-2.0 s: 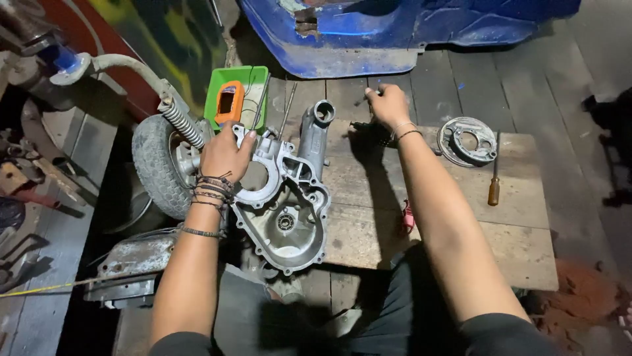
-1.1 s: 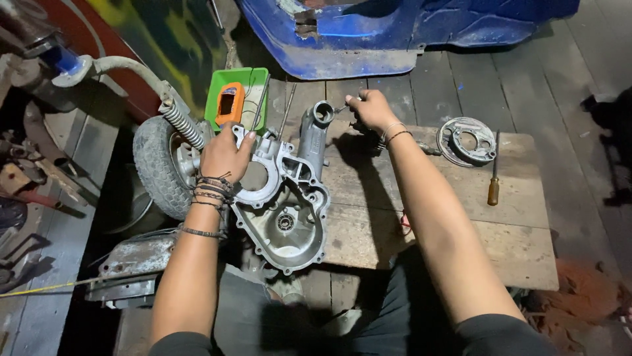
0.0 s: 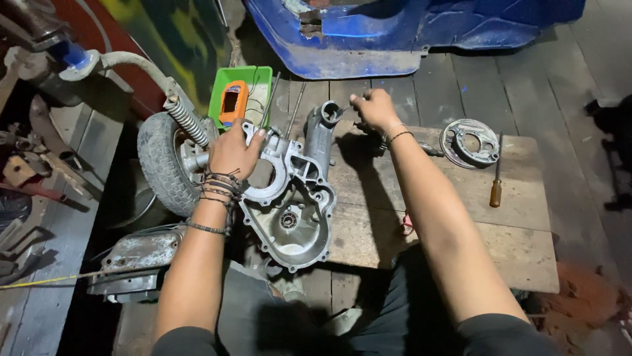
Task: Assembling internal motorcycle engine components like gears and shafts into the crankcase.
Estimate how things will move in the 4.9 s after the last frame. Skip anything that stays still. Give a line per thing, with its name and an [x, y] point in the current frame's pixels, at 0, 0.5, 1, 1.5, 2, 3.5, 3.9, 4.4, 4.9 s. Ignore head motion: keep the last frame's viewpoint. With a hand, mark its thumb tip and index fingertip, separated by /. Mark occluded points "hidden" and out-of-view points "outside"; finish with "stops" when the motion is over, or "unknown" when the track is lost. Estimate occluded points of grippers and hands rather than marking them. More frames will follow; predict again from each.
thin metal hand tool: [351, 105] [349, 95] [349, 91] [345, 92] [357, 93] [344, 91] [342, 92] [346, 91] [352, 93]
right hand: [353, 98]/[358, 107] [343, 91]/[348, 100] [346, 86]/[349, 91] [342, 87]/[347, 94] [349, 92]/[358, 97] [336, 91]/[346, 99] [333, 91]/[345, 97] [338, 91]/[345, 98] [346, 91]/[354, 99]

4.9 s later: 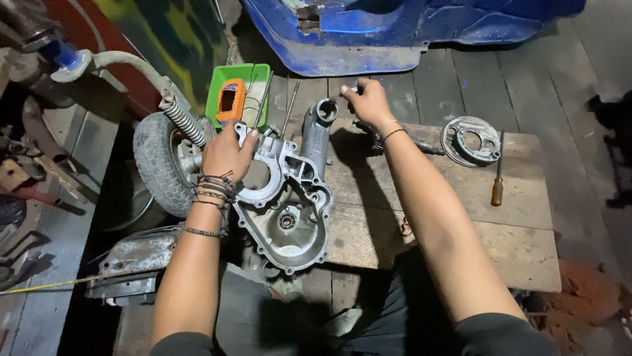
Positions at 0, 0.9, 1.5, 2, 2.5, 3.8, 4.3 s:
thin metal hand tool: [350, 91] [352, 104] [357, 103] [359, 99] [368, 99] [338, 109] [341, 109]
right hand: [344, 88]/[352, 97] [343, 105]/[355, 111] [353, 102]/[364, 109] [359, 93]/[367, 102] [368, 94]/[374, 102] [339, 104]/[348, 113] [342, 106]/[348, 115]

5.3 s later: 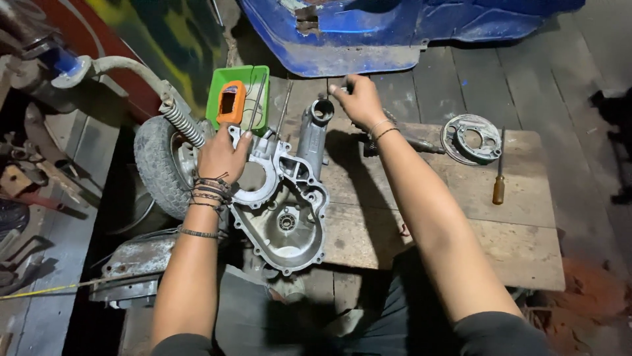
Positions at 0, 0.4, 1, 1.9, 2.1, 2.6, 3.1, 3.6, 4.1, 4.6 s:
thin metal hand tool: [339, 91] [348, 87] [340, 92] [347, 88] [345, 97] [346, 98] [345, 95] [351, 94] [355, 93] [358, 92]
right hand: [333, 88]/[341, 92] [345, 83]/[355, 90] [331, 92]/[340, 98] [342, 87]/[352, 92] [339, 95]/[351, 98] [339, 99]/[354, 105] [340, 94]/[352, 97] [347, 91]/[358, 92] [351, 92]/[361, 94] [353, 93]/[363, 93]

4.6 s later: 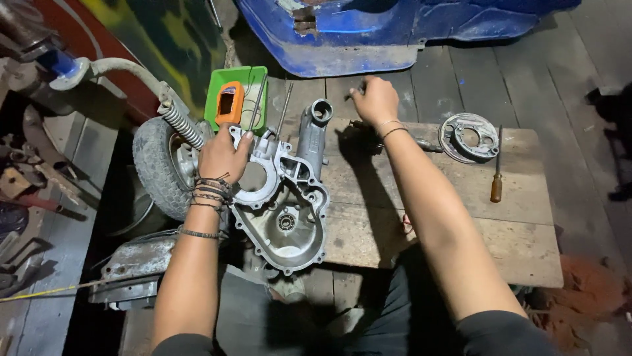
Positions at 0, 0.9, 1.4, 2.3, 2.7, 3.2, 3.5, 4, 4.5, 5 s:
thin metal hand tool: [355, 92] [350, 91] [350, 88] [351, 93] [340, 96] [363, 97] [346, 105] [342, 113] [349, 107] [344, 108]
right hand: [351, 93]/[361, 93] [347, 90]/[356, 91] [346, 87]/[358, 91] [344, 94]/[356, 95] [335, 96]/[348, 100] [360, 96]/[371, 97] [340, 105]/[349, 106] [339, 117]/[348, 115] [350, 112]/[361, 111] [342, 111]/[355, 111]

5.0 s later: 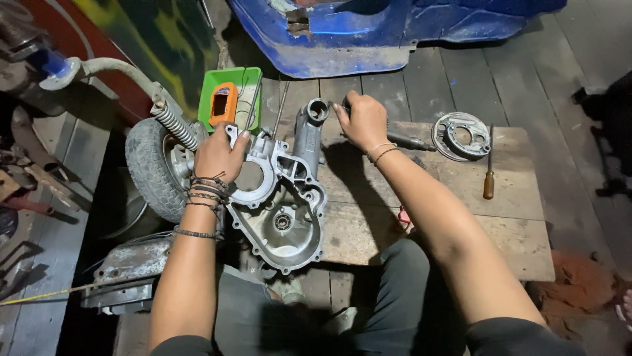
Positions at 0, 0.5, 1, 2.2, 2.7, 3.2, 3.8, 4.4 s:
thin metal hand tool: [339, 106] [333, 108] [334, 104] [325, 108] [319, 107] [328, 110] [344, 91] [338, 94]
right hand: [336, 109]/[349, 109] [330, 110]/[340, 110] [331, 107]/[341, 103] [324, 114]/[331, 113] [319, 117]/[320, 111] [332, 110]/[337, 109] [344, 98]/[352, 98] [338, 93]/[344, 100]

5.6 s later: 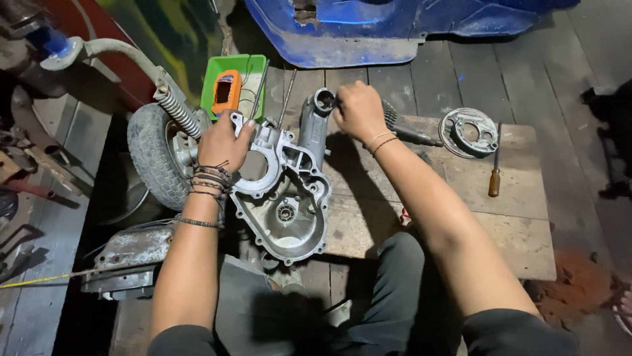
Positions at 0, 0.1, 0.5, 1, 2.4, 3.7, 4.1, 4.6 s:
thin metal hand tool: [336, 100] [348, 88] [337, 93] [354, 78] [347, 84] [341, 86] [326, 96] [341, 92]
right hand: [339, 111]/[342, 104] [349, 97]/[350, 91] [346, 91]/[351, 96] [355, 83]/[359, 80] [346, 87]/[355, 87] [346, 84]/[348, 87] [343, 99]/[336, 97] [340, 98]/[346, 94]

